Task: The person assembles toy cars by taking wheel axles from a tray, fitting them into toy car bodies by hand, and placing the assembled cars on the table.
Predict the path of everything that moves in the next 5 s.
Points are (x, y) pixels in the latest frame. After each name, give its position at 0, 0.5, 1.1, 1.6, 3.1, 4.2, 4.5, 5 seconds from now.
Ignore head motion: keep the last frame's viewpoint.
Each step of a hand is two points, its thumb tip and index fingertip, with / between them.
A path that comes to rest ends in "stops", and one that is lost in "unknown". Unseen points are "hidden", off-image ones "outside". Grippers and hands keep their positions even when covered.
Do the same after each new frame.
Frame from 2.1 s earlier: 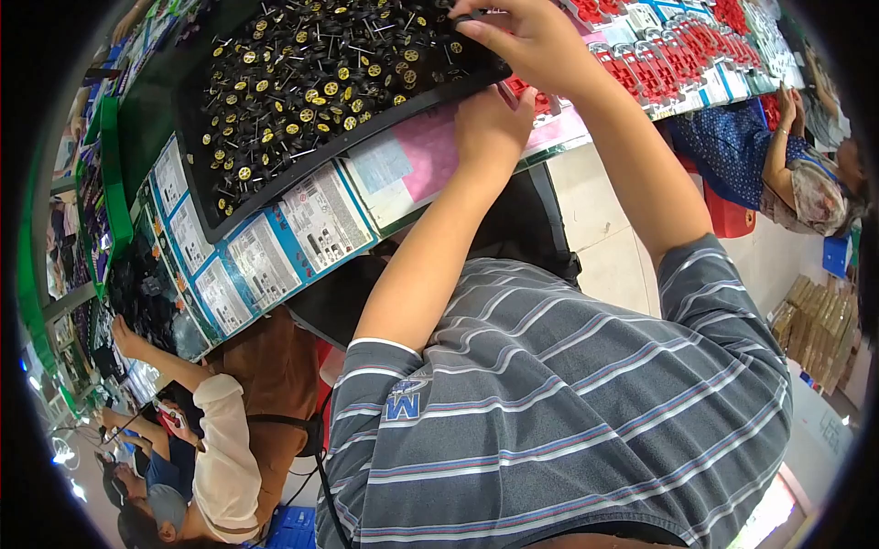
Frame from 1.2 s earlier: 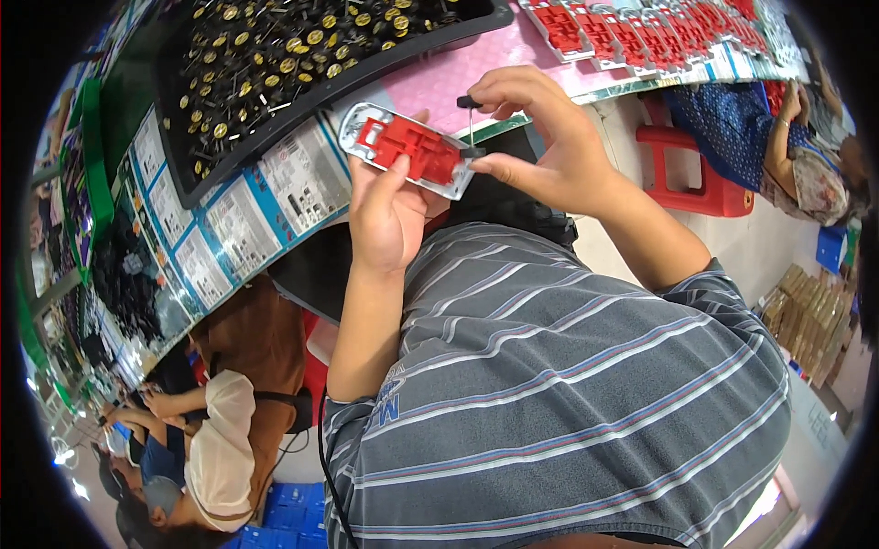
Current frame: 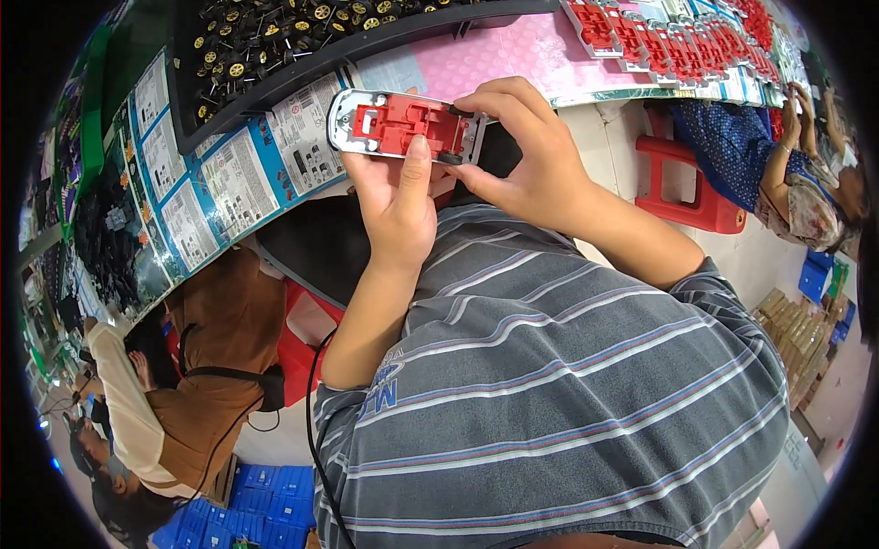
silver toy car body with red interior: (405, 128) (403, 126) (395, 127) (421, 123) (415, 125) (400, 142) (373, 147) (205, 187)
axle with black and yellow wheels: (453, 135) (449, 131) (450, 133) (396, 116) (378, 111) (361, 130) (335, 130) (182, 179)
axle with black and yellow wheels: hidden hidden hidden hidden (524, 43) (437, 154) (403, 164) (218, 193)
left hand: (417, 143)/(380, 103) (409, 135)/(374, 103) (401, 134)/(366, 103) (440, 142)/(402, 107) (414, 133)/(394, 105) (397, 147)/(376, 123) (358, 153)/(353, 127) (190, 190)/(190, 180)
right hand: (468, 166)/(461, 106) (454, 169)/(456, 102) (449, 170)/(452, 100) (396, 151)/(404, 90) (542, 27)/(547, 22) (468, 111)/(479, 101) (497, 81)/(507, 77) (584, 48)/(598, 28)

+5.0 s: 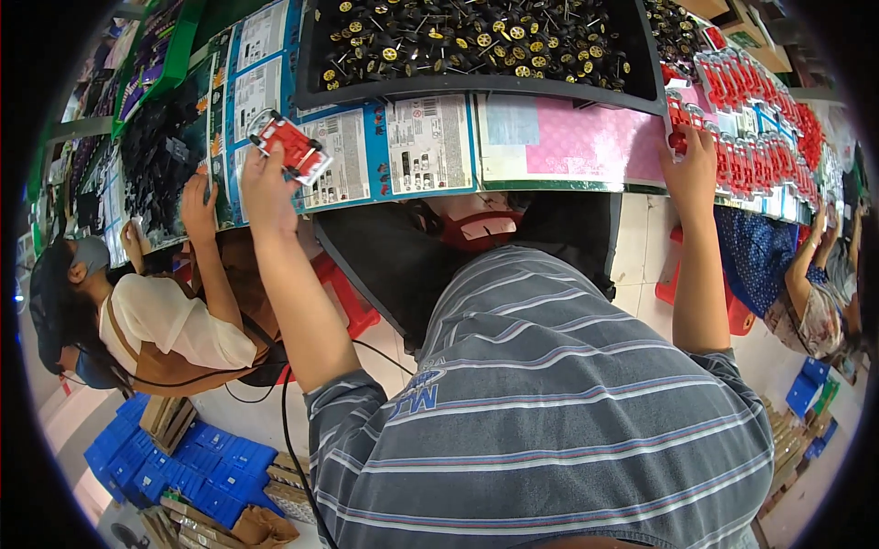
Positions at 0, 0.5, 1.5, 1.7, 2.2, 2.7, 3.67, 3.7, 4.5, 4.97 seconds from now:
silver toy car body with red interior: (290, 148) (251, 132) (249, 137) (249, 137) (249, 137) (249, 137) (249, 137) (249, 137) (250, 140) (247, 145)
silver toy car body with red interior: (679, 124) (694, 132) (467, 177) (479, 165) (494, 167) (506, 174) (515, 177) (518, 175) (521, 191) (516, 195)
axle with black and yellow wheels: (268, 130) (250, 115) stops
axle with black and yellow wheels: (304, 159) (255, 154) (250, 156) stops
axle with black and yellow wheels: hidden hidden hidden (605, 37) (541, 145) (494, 166) (500, 159) (504, 159) (509, 175) (505, 181)
left hand: (276, 144)/(275, 135) (242, 142)/(219, 140) (475, 182)/(477, 149) (461, 167)/(488, 135) (507, 182)/(512, 142) (524, 215)/(525, 214) (460, 195)/(451, 177) (430, 185)/(418, 169) (272, 146)/(253, 157) (273, 150)/(244, 163)
right hand: (664, 143)/(680, 129) (694, 150)/(705, 136) (601, 40)/(601, 29) (607, 50)/(609, 38) (532, 184)/(555, 124) (485, 210)/(501, 137) (496, 193)/(499, 140) (499, 188)/(506, 136) (509, 201)/(508, 156) (504, 208)/(503, 160)

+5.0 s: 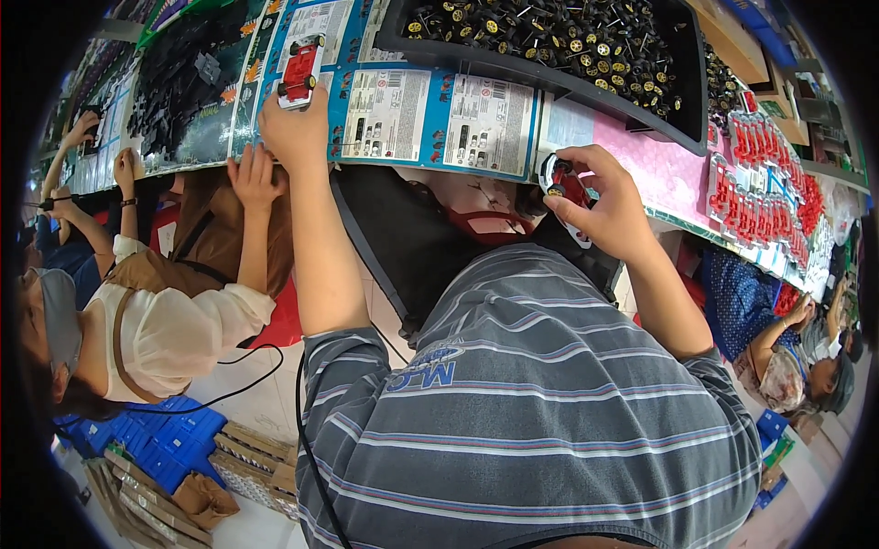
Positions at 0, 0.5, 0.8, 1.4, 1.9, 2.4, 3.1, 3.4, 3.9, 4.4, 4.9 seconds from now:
silver toy car body with red interior: (570, 194) (570, 183) (559, 180) (551, 193) (543, 194) (545, 187) (556, 183) (544, 188) (546, 188) (546, 173) (551, 173)
axle with black and yellow wheels: (559, 178) (557, 168) (541, 165) (532, 161) (522, 162) (525, 155) (539, 151) (523, 155) (529, 155) (523, 142) (525, 145)
axle with black and yellow wheels: hidden hidden hidden hidden hidden hidden hidden hidden (710, 84) (695, 158) (588, 196)
left hand: (319, 88)/(283, 94) (500, 171)/(498, 150) (538, 216)/(561, 235) (564, 212)/(554, 144) (549, 213)/(546, 147) (552, 200)/(546, 143) (566, 200)/(559, 144) (552, 205)/(546, 146) (555, 204)/(550, 148) (558, 186)/(544, 129) (563, 188)/(543, 125)
right hand: (553, 203)/(562, 158) (549, 194)/(560, 145) (536, 203)/(556, 138) (588, 195)/(594, 160) (677, 111)/(685, 102) (715, 101)/(718, 98) (645, 115)/(656, 98) (727, 83)/(728, 81) (703, 82)/(709, 80) (685, 175)/(698, 168) (581, 227)/(603, 193)

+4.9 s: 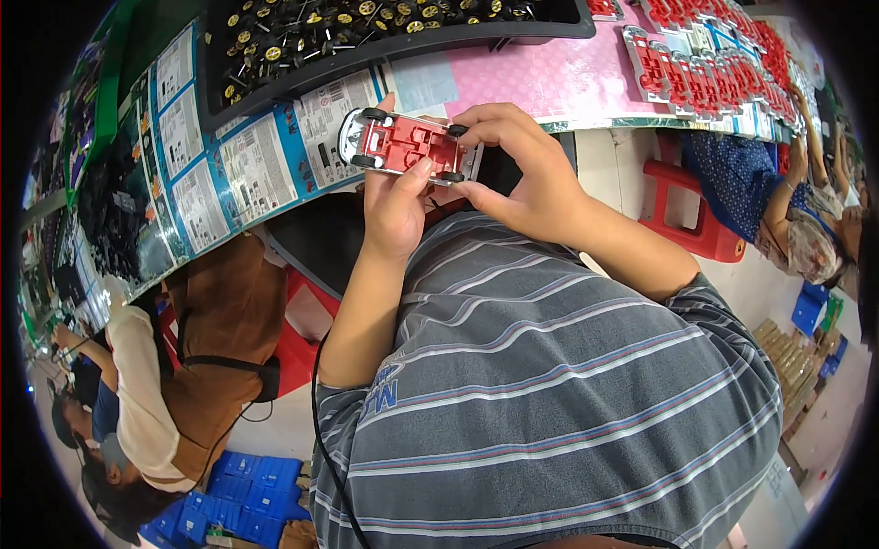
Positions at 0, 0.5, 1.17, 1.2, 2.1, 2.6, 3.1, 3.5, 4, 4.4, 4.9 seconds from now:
silver toy car body with red interior: (411, 148) (404, 169) (419, 180) (419, 181) (439, 174) (438, 167) (437, 165) (438, 167) (439, 171) (435, 171) (414, 170)
axle with black and yellow wheels: (368, 137) (364, 160) (389, 169) (390, 169) (410, 163) (410, 154) (409, 153) (409, 154) (410, 157) (407, 157) (384, 153)
axle with black and yellow wheels: (455, 154) (439, 164) (415, 169) (416, 169) (430, 173) (432, 165) (432, 165) (433, 166) (432, 167) (431, 168) (468, 144)
left hand: (423, 161)/(387, 102) (419, 178)/(391, 116) (445, 198)/(441, 147) (445, 198)/(440, 146) (451, 224)/(449, 156) (454, 215)/(449, 151) (453, 208)/(454, 149) (456, 210)/(459, 155) (459, 211)/(458, 154) (455, 210)/(455, 151) (436, 186)/(416, 121)
right hand: (467, 189)/(466, 143) (448, 198)/(443, 132) (420, 209)/(410, 138) (421, 209)/(412, 136) (421, 217)/(432, 132) (419, 213)/(432, 125) stops

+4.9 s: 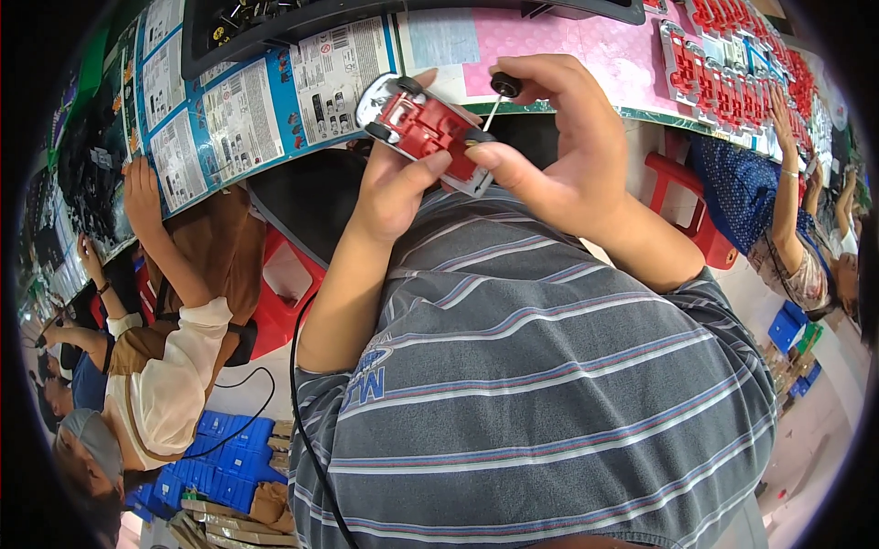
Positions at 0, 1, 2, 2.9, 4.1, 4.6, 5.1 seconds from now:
silver toy car body with red interior: (427, 133) (398, 133) (166, 83) (150, 54) hidden hidden hidden
silver toy car body with red interior: (679, 62) (679, 62) (609, 54) (460, 117) (458, 102) (453, 125) (469, 131)
axle with black and yellow wheels: (393, 108) (348, 107) (152, 72) (161, 28) hidden hidden hidden
axle with black and yellow wheels: (493, 111) (436, 140) (191, 88) hidden hidden hidden hidden
axle with black and yellow wheels: hidden hidden hidden hidden (501, 72) (434, 97) (440, 96)
left hand: (444, 153)/(428, 79) (393, 136)/(383, 73) (165, 75)/(175, 72) (417, 101)/(463, 77) (458, 121)/(452, 73) (469, 158)/(475, 133) (463, 152)/(470, 108)
right hand: (471, 160)/(505, 71) (477, 161)/(495, 78) (599, 96)/(599, 75) (529, 180)/(536, 149) (489, 107)/(532, 70) (421, 145)/(461, 84) (457, 126)/(489, 62)

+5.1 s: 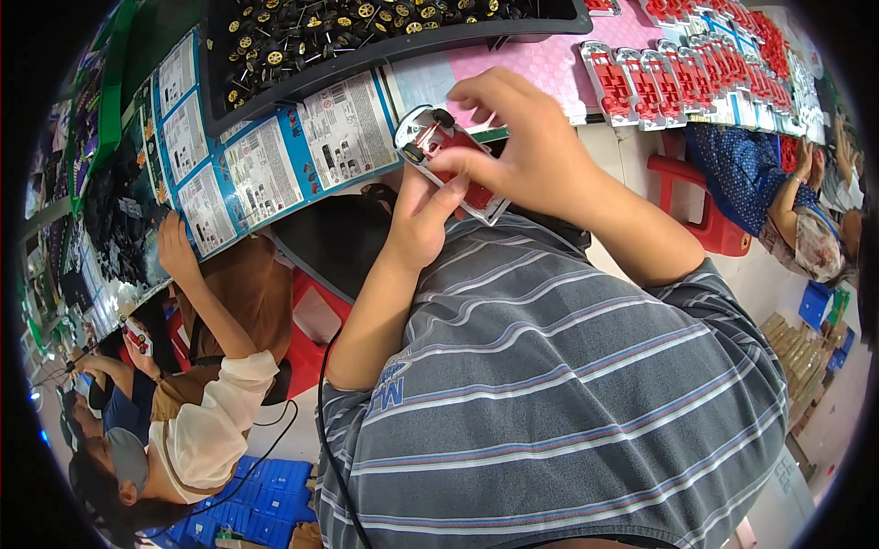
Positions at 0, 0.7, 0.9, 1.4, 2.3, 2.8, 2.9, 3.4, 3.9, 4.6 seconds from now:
silver toy car body with red interior: (453, 163) (434, 167) (439, 165) (439, 165) (438, 155) (441, 158) (442, 157) (441, 160) (445, 161) (446, 164)
axle with black and yellow wheels: (429, 136) (399, 138) (407, 135) (407, 135) (410, 138) (415, 145) (415, 144) (416, 146) stops
axle with black and yellow wheels: hidden hidden hidden outside (436, 153) (434, 154) (436, 153) (437, 154) (441, 156) (443, 159)
left hand: (456, 183)/(457, 143) (428, 173)/(428, 125) (434, 171)/(431, 124) (434, 173)/(434, 127) (439, 181)/(434, 136) (454, 201)/(444, 145) (456, 201)/(445, 144) (458, 195)/(435, 135) (461, 193)/(441, 136) (464, 197)/(442, 140)
right hand: (444, 161)/(463, 100) outside outside outside (429, 190)/(436, 124) (423, 197)/(439, 118) (423, 196)/(440, 116) (421, 201)/(437, 115) (428, 205)/(443, 115) (431, 197)/(446, 113)

